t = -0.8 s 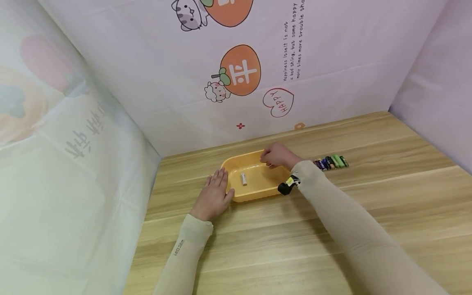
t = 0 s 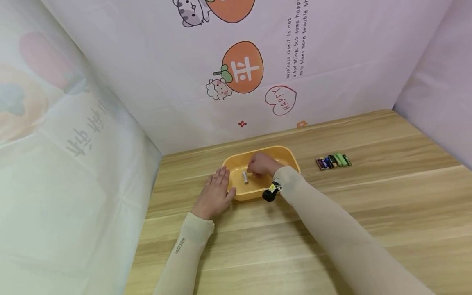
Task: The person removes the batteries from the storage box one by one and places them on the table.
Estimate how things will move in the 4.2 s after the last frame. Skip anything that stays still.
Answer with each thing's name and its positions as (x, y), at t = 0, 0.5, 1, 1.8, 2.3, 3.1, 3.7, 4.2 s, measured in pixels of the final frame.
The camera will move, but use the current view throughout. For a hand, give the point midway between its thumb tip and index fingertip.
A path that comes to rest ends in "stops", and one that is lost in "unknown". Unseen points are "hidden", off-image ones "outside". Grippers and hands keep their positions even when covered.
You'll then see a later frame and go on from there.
small white battery: (245, 177) (245, 178) (245, 180) (250, 180) (251, 178) (259, 172) (267, 167) (275, 160)
right hand: (253, 171) (254, 176) (252, 179) (256, 177) (256, 177) (259, 169) (267, 165) (277, 159)

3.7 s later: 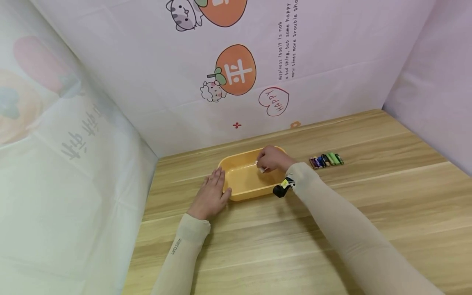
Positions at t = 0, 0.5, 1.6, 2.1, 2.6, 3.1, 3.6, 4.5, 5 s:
small white battery: (261, 167) (269, 160) (292, 156) (304, 155) (319, 153) (330, 153) (338, 153) (344, 156) (344, 156)
right hand: (262, 165) (271, 159) (295, 154) (306, 153) (321, 151) (333, 151) (341, 151) (346, 155) (346, 155)

